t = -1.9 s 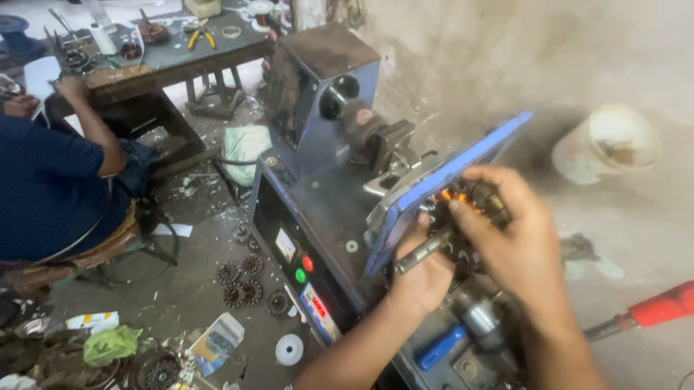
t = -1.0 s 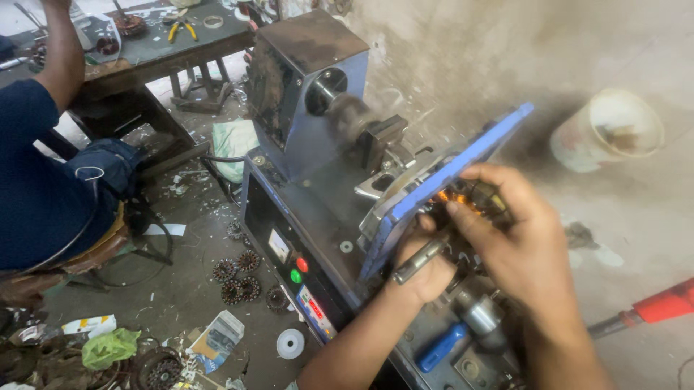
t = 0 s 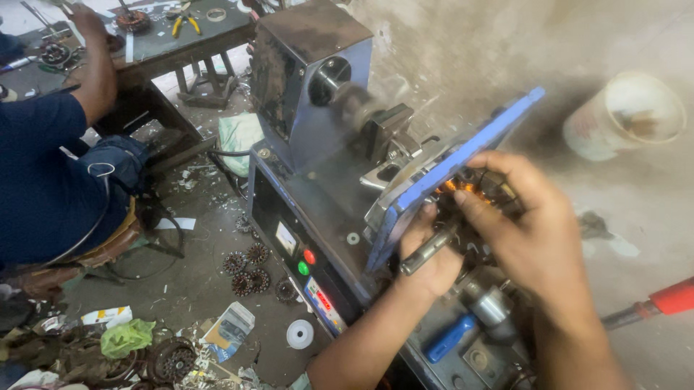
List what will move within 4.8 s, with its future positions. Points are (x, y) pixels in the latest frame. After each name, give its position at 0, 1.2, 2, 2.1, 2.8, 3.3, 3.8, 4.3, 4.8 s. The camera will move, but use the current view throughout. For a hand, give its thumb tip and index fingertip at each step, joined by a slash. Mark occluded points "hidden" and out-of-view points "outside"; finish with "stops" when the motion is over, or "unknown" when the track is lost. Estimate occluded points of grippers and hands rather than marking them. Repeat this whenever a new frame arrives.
left hand: (430, 204)/(451, 185) (435, 204)/(460, 188) (442, 211)/(464, 192) (441, 210)/(464, 191) (442, 209)/(468, 193) (436, 208)/(464, 196) (437, 208)/(460, 194) (425, 208)/(445, 190) (431, 211)/(454, 193)

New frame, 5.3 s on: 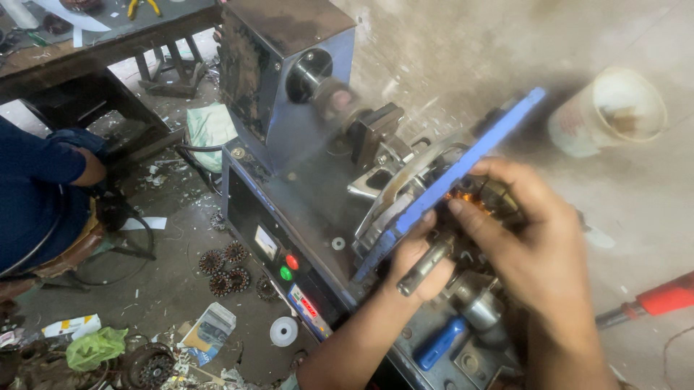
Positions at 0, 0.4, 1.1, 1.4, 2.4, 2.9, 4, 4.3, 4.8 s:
copper-wound stator on a metal shaft: (471, 222) (472, 222) (473, 220) (475, 220) (473, 220) (473, 220) (469, 214) (461, 209) (460, 207)
metal winding arm with counterweight: (337, 106) (337, 106) (337, 106) (337, 106) (337, 106) (337, 106) (337, 106) (337, 106) (322, 103)
left hand: (429, 215)/(457, 199) (424, 214)/(446, 196) (428, 213)/(448, 200) (435, 217)/(454, 198) (429, 213)/(449, 197) (430, 218)/(452, 199) (238, 252)/(237, 233) (286, 114)/(305, 71) (311, 79)/(332, 51)

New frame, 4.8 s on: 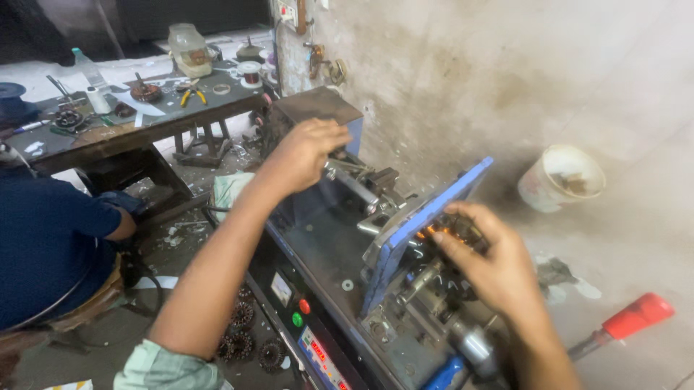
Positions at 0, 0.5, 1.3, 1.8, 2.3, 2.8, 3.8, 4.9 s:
copper-wound stator on a metal shaft: (447, 249) (446, 251) (443, 251) (456, 295) (465, 297) (472, 285) (465, 269) (458, 256)
left hand: (330, 155)/(346, 136) (330, 185)/(335, 187) (439, 290)/(411, 244) (428, 305)/(437, 281) (449, 292)/(446, 257) (428, 266)/(449, 255) (440, 263)/(457, 260) (434, 257)/(452, 249)
right hand: (440, 240)/(448, 213) (438, 239)/(446, 212) (442, 242)/(445, 212) (467, 304)/(485, 277) (479, 302)/(490, 281) (487, 280)/(499, 254) (464, 260)/(475, 234) (452, 247)/(463, 213)

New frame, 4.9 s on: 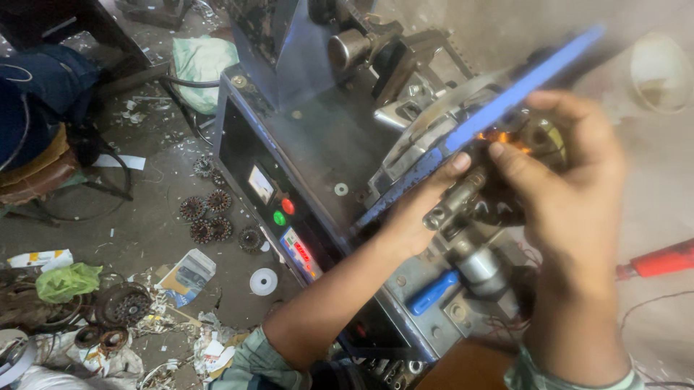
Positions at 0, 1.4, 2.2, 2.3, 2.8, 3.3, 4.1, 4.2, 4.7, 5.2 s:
left hand: (460, 162)/(478, 153) (273, 214)/(260, 190) (338, 236)/(337, 226) (391, 247)/(396, 231) (440, 149)/(463, 129) (440, 157)/(469, 138) (442, 158)/(466, 139) (443, 158)/(465, 140) (443, 156)/(458, 142) (445, 153)/(457, 134)
right hand: (498, 152)/(530, 105) (488, 146)/(512, 110) (486, 142)/(507, 103) (485, 143)/(506, 103) (485, 142)/(508, 104) stops

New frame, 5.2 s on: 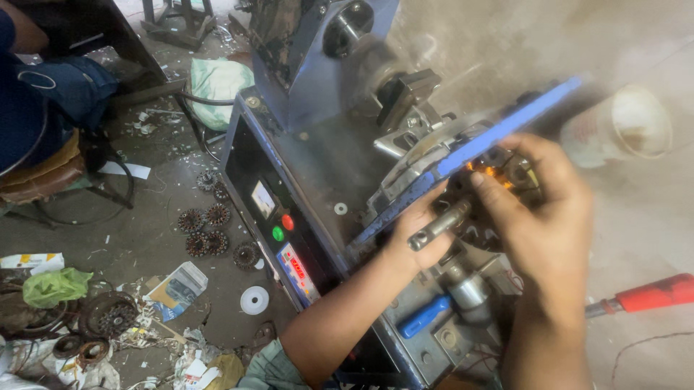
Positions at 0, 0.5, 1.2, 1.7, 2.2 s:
left hand: (440, 183)/(453, 166) (441, 184)/(457, 171) (437, 183)/(461, 176) (446, 190)/(468, 179) (445, 190)/(469, 177)

